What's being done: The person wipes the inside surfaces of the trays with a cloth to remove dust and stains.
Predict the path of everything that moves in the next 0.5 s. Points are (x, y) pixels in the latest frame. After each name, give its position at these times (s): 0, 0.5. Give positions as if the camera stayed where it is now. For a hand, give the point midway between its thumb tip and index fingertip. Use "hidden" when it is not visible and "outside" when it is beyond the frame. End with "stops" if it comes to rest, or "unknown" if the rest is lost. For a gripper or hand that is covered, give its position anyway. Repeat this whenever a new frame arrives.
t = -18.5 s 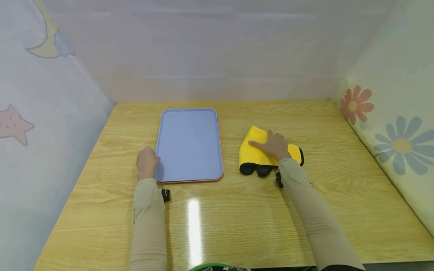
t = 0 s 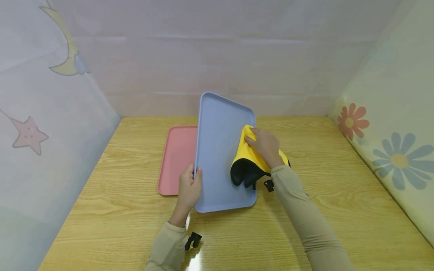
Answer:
yellow and black cloth: (254, 158) (245, 158)
right hand: (252, 133) (241, 132)

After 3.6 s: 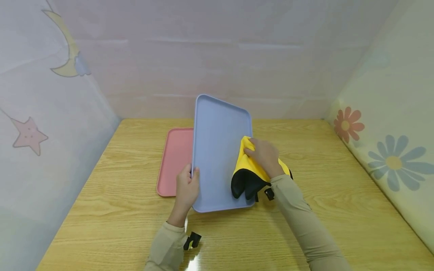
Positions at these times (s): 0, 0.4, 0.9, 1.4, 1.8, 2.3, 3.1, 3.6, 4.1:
yellow and black cloth: (256, 169) (251, 171) (243, 172) (233, 173) (227, 176) (227, 176) (242, 178) (253, 179) (253, 179)
right hand: (251, 144) (246, 145) (235, 145) (222, 145) (212, 148) (211, 150) (229, 152) (243, 155) (244, 156)

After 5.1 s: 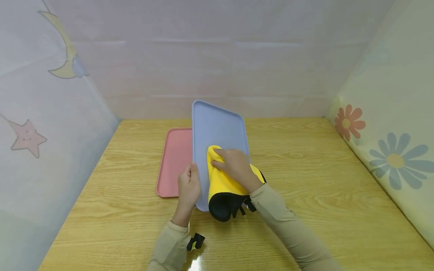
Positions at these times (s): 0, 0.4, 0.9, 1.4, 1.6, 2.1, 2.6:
blue plastic tray: (222, 157) (223, 158) (223, 157) (217, 154) (215, 153) stops
yellow and black cloth: (231, 183) (223, 188) (225, 190) (238, 188) (245, 186) (251, 184) (248, 183)
left hand: (200, 171) (203, 168) (200, 170) (196, 167) (195, 166) (194, 165) (196, 160)
right hand: (216, 158) (203, 164) (206, 163) (224, 162) (232, 162) (243, 161) (237, 158)

